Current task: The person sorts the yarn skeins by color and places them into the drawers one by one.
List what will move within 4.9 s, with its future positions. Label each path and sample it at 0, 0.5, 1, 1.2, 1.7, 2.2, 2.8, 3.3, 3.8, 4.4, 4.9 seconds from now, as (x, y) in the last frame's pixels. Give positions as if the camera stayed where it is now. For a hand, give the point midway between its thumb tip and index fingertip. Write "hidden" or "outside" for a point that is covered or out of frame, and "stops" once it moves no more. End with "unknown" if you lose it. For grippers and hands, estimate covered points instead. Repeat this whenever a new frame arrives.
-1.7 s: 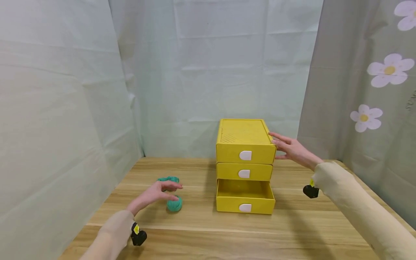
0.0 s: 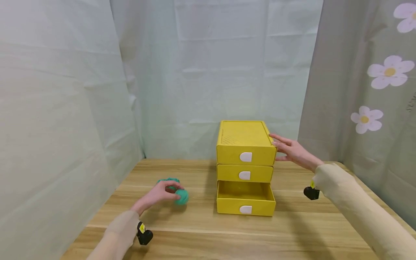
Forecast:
round teal yarn ball: (181, 197) (194, 188) (207, 181) (210, 181) (223, 183) (234, 185) (248, 187) (257, 189) (263, 197) stops
left hand: (175, 194) (186, 185) (199, 179) (203, 179) (215, 181) (226, 182) (240, 185) (249, 187) (248, 186) (234, 184) (211, 175)

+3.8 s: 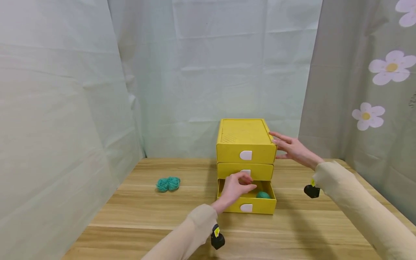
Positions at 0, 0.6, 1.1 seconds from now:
left hand: (248, 185) (234, 182) (211, 174)

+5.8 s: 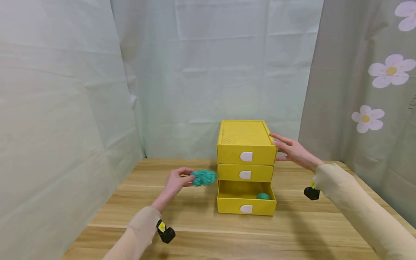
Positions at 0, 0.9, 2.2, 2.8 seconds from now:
oblong teal yarn skein: (203, 178) (224, 183) (234, 194) (234, 194)
left hand: (188, 175) (209, 180) (220, 179) (232, 196)

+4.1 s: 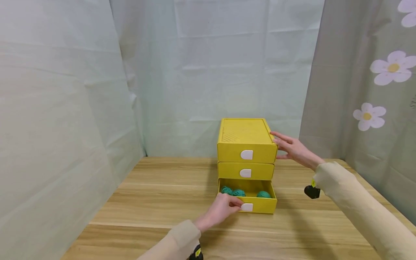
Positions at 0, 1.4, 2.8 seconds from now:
round teal yarn ball: (263, 195) (261, 185) hidden
oblong teal yarn skein: (233, 192) (232, 183) hidden
yellow drawer with white tab: (247, 201) (245, 193) (244, 187)
left hand: (237, 208) (234, 196) (230, 188)

